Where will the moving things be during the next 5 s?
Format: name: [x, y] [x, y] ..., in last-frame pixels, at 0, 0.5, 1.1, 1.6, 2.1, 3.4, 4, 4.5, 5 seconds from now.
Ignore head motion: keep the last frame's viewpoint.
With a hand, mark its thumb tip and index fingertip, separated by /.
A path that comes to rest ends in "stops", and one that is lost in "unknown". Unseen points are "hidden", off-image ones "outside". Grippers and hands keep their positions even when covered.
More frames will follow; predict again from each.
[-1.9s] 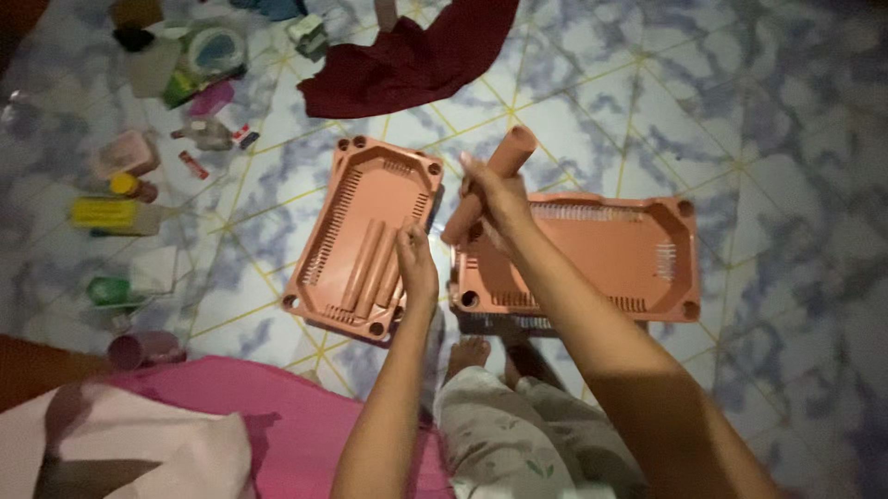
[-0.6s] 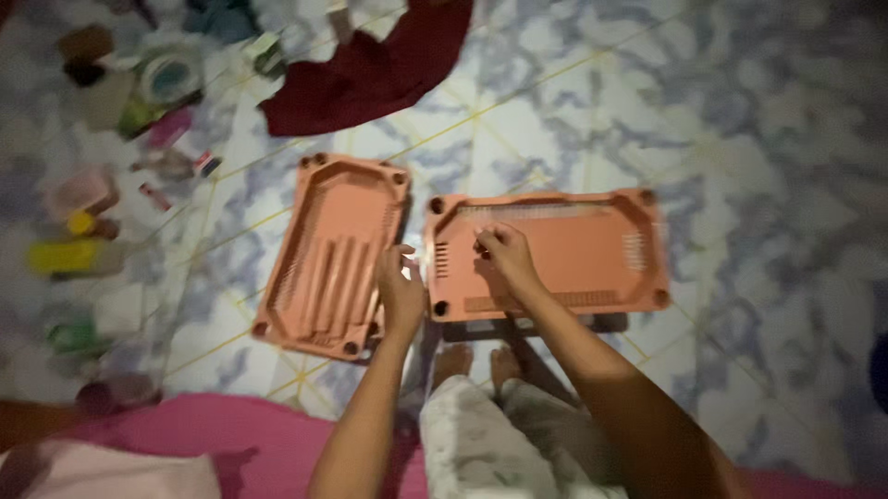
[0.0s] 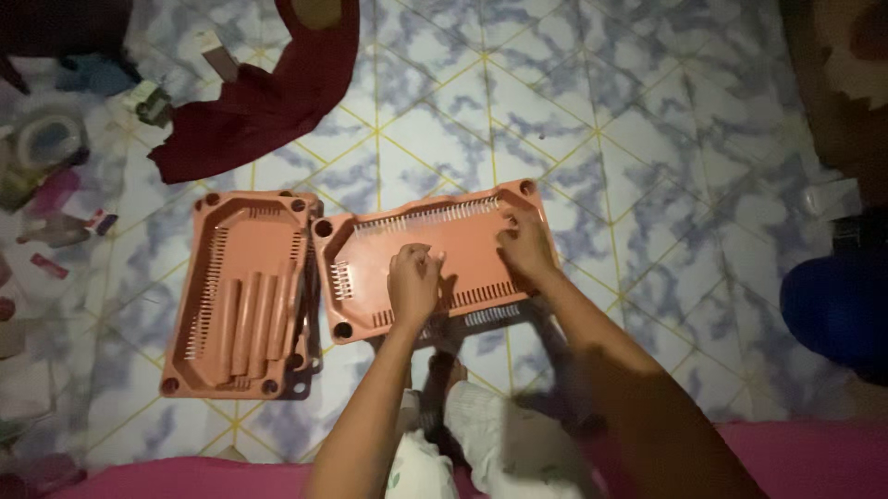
pink plastic shelf tray with wavy rim: [437, 261] [432, 274] [422, 277] [414, 280] [419, 279] [420, 282] [420, 270] [422, 270] [415, 271]
left hand: [442, 255]/[433, 264] [468, 254]/[462, 246] [522, 215]/[517, 201] [519, 208]/[510, 206] [523, 205]/[514, 207] [516, 200]/[514, 197] [556, 284]/[542, 266] [558, 294]/[540, 269] [554, 297]/[541, 274]
right hand: [502, 234]/[506, 215] [540, 225]/[546, 227] [527, 227]/[527, 237] [524, 212]/[507, 209] [514, 206]/[507, 212] [539, 277]/[516, 272] [531, 276]/[518, 267] [529, 287]/[517, 281] [536, 281]/[523, 279]

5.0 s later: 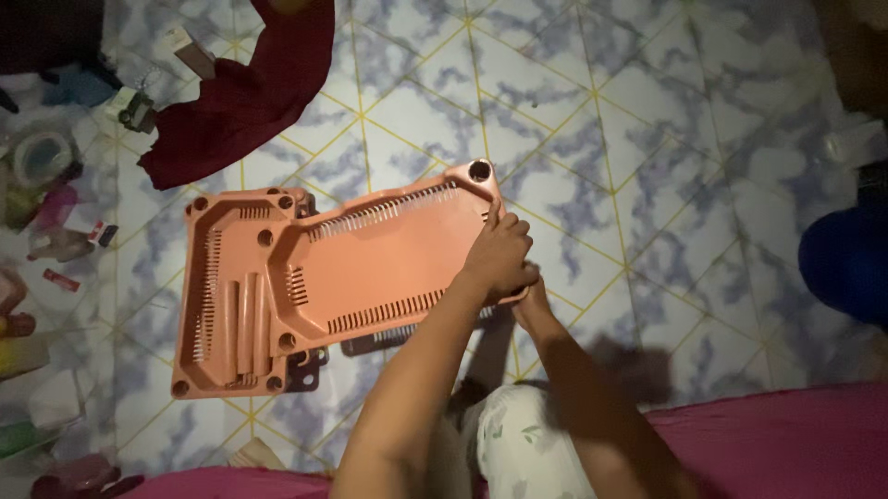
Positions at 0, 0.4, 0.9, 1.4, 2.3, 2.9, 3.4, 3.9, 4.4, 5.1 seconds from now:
pink plastic shelf tray with wavy rim: [391, 261] [410, 258] [400, 260] [422, 263] [446, 274] [447, 278] [447, 275] [451, 268] [458, 274] [465, 266]
left hand: [533, 277]/[520, 254] [537, 266]/[524, 250] [549, 241]/[536, 230] [308, 257]/[292, 249] [317, 235]/[303, 242] [310, 243]/[308, 249] [316, 242]/[310, 243] [319, 229]/[319, 230] [332, 231]/[329, 231] [321, 225]/[345, 228]
right hand: [525, 259]/[512, 258] [520, 261]/[508, 259] [540, 191]/[503, 212] [531, 192]/[518, 209] [562, 212]/[544, 226] [559, 221]/[543, 238] [558, 218]/[542, 242] [570, 221]/[551, 238] [441, 206]/[455, 179] [342, 225]/[366, 235]

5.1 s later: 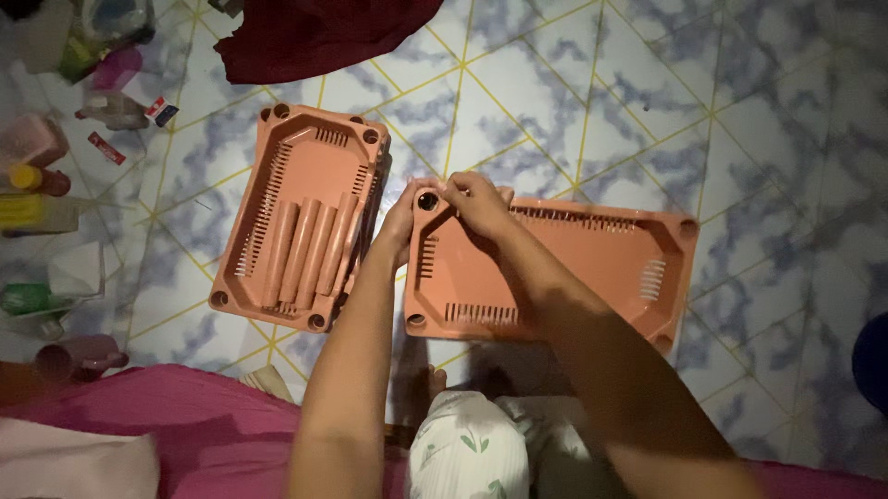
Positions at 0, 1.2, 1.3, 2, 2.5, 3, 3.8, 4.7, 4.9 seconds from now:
pink plastic shelf tray with wavy rim: [552, 272] [555, 284] [552, 289] [547, 273] [546, 273] [545, 269] [551, 260] [546, 212] [536, 197]
left hand: [410, 178]/[433, 189] [399, 170]/[427, 199] [400, 174]/[429, 191] [412, 267]/[412, 264] [402, 271]/[414, 259] [395, 273]/[412, 260] [413, 270]/[424, 258] [403, 247]/[422, 232] [413, 250]/[413, 241]
right hand: [437, 186]/[455, 204] [429, 205]/[449, 218] [429, 205]/[447, 218] [445, 266]/[455, 235] [445, 334]/[446, 322] [428, 332]/[443, 315] [455, 290]/[449, 291] [459, 272]/[460, 267] [452, 275]/[453, 267]

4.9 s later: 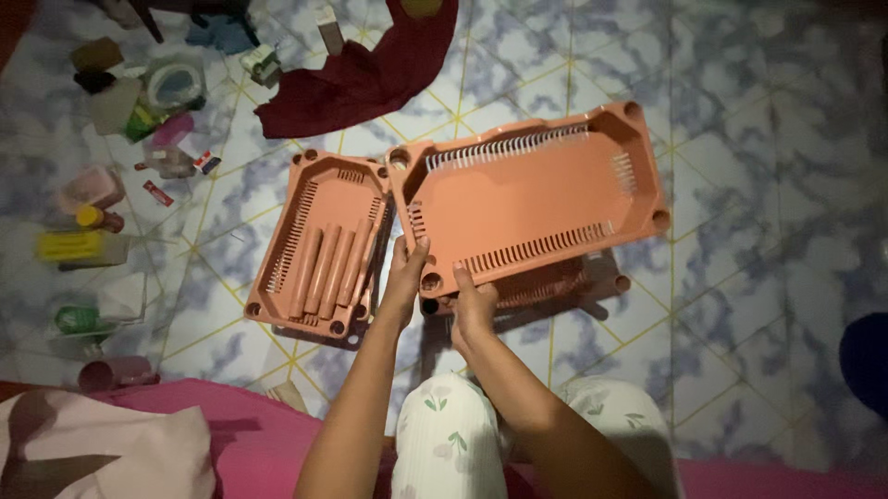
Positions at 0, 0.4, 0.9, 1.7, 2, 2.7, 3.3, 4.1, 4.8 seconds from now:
pink plastic shelf tray with wavy rim: [527, 198] [468, 168] [335, 174] [328, 237] stops
pink plastic rack base tray: [527, 287] [527, 287] [527, 287] [527, 287] [527, 287] [498, 217] [485, 202] [552, 236] [646, 343]
pink plastic tube: [426, 212] [426, 212] [426, 212] [426, 212] [426, 212] [426, 212] [440, 220] [454, 178] [481, 184]
pink plastic tube: [430, 305] [430, 305] [430, 305] [430, 305] [430, 305] [430, 305] [449, 306] [482, 314] [493, 343]
pink plastic tube: [588, 197] [588, 197] [588, 197] [588, 197] [588, 197] [588, 197] [602, 195] [661, 151] [761, 189]
left hand: [425, 241]/[425, 239] [386, 250]/[382, 238] [307, 282]/[306, 275] [317, 319]/[313, 323] [321, 285]/[302, 289] [435, 255]/[424, 249] [432, 252]/[416, 250] [434, 208]/[419, 210] [451, 208]/[448, 217]
right hand: [459, 267]/[459, 263] [439, 251]/[433, 266] [410, 223]/[409, 252] [441, 226]/[438, 253] [459, 233]/[455, 257] [447, 227]/[451, 191] [442, 222]/[444, 208] [479, 196]/[481, 157] [472, 203]/[486, 172]

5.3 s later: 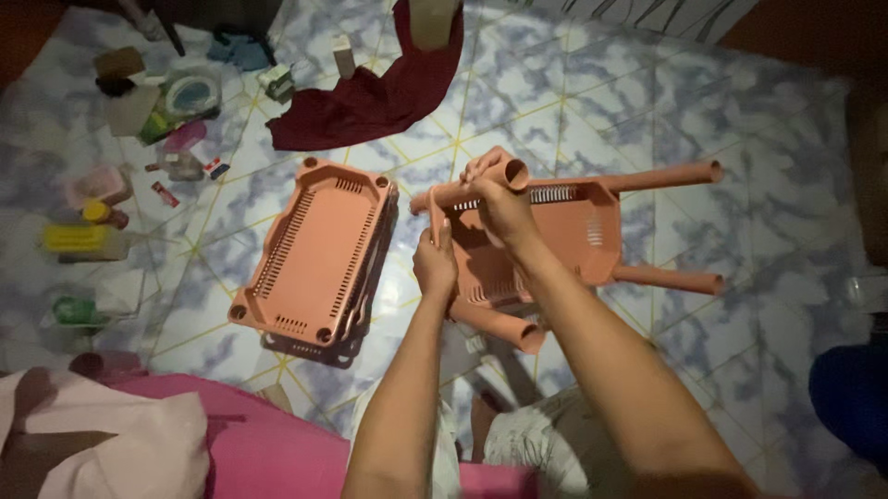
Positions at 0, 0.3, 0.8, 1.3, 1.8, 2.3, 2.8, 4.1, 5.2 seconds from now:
pink plastic rack base tray: [527, 243] [544, 263] [548, 250] [560, 249] [483, 273] [470, 274] [488, 230] [512, 197] [522, 205]
pink plastic tube: [481, 184] [497, 176] [475, 160] [373, 208] [358, 206] [345, 216] stops
pink plastic tube: [497, 323] [455, 320] [482, 321] [500, 319] [429, 342] [409, 349] [399, 291] [454, 293] [455, 296]
pink plastic tube: [663, 177] [706, 196] [698, 178] [691, 171] [597, 208] [579, 205] [599, 131] [628, 78] [646, 93]
left hand: [447, 224]/[440, 233] [444, 224]/[446, 245] [449, 226]/[451, 240] [457, 239]/[453, 245] [394, 257]/[397, 267] [382, 265]/[378, 267] [384, 228]/[400, 253] [402, 220]/[421, 250] [412, 212]/[424, 242]
right hand: [467, 190]/[479, 179] [484, 208]/[493, 193] [468, 132]/[480, 127] [361, 211]/[363, 200] [358, 178]/[348, 199] [383, 170]/[370, 189] [444, 240]/[398, 280] [472, 255]/[451, 287] [452, 281]/[446, 316]

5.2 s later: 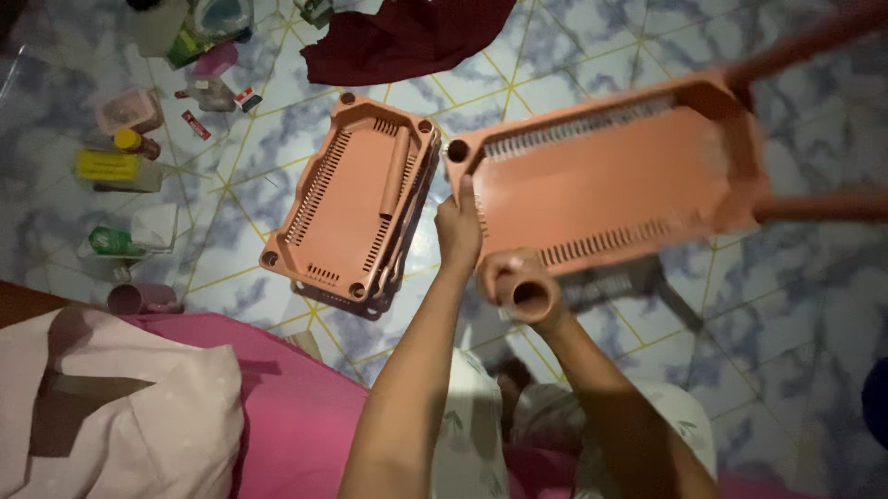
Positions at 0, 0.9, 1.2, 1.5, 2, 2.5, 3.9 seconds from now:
pink plastic rack base tray: [605, 180] [605, 202] [654, 217] [632, 174] [622, 148] [624, 198] [594, 237]
pink plastic tube: [522, 288] [537, 302] [517, 316] [511, 309] [520, 324] [533, 318] [369, 183]
pink plastic tube: [805, 42] [819, 89] [849, 126] [822, 40] [821, 61] [820, 80] [730, 139]
left hand: [468, 177]/[476, 210] [483, 185]/[488, 212] [498, 189]/[504, 216] [480, 179]/[486, 210] [469, 190]/[481, 209] [485, 190]/[487, 214] [481, 248]/[478, 237]
right hand: [520, 270]/[504, 305] [511, 267]/[499, 295] [495, 295]/[504, 319] [498, 253]/[490, 296] [510, 296]/[510, 322] [532, 261]/[506, 301] [366, 226]/[356, 191]

